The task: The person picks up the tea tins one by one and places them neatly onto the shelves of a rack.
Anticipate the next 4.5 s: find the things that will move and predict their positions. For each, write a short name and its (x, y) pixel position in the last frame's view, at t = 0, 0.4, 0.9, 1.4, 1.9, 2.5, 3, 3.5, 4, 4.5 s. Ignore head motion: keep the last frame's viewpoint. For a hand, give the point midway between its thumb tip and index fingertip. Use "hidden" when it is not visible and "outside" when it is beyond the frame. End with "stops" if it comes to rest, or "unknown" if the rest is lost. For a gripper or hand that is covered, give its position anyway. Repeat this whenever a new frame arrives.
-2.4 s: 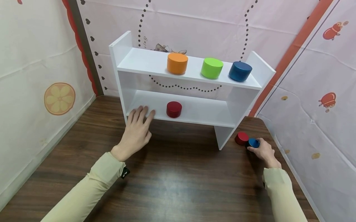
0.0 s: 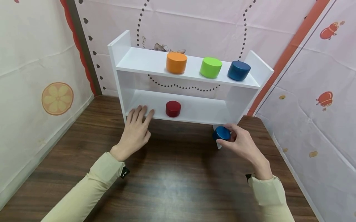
blue round tea tin: (221, 134) (214, 126) (203, 116) (197, 112) stops
right hand: (219, 135) (211, 127) (200, 116) (193, 111) (198, 110) (236, 127) (241, 131) (239, 135) stops

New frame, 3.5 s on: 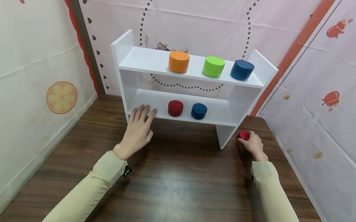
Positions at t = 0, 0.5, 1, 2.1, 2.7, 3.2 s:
red round tea tin: (243, 137) (244, 137) (244, 137) (246, 137) (233, 125) (222, 116)
right hand: (242, 136) (243, 137) (243, 137) (246, 138) (231, 126) (221, 117)

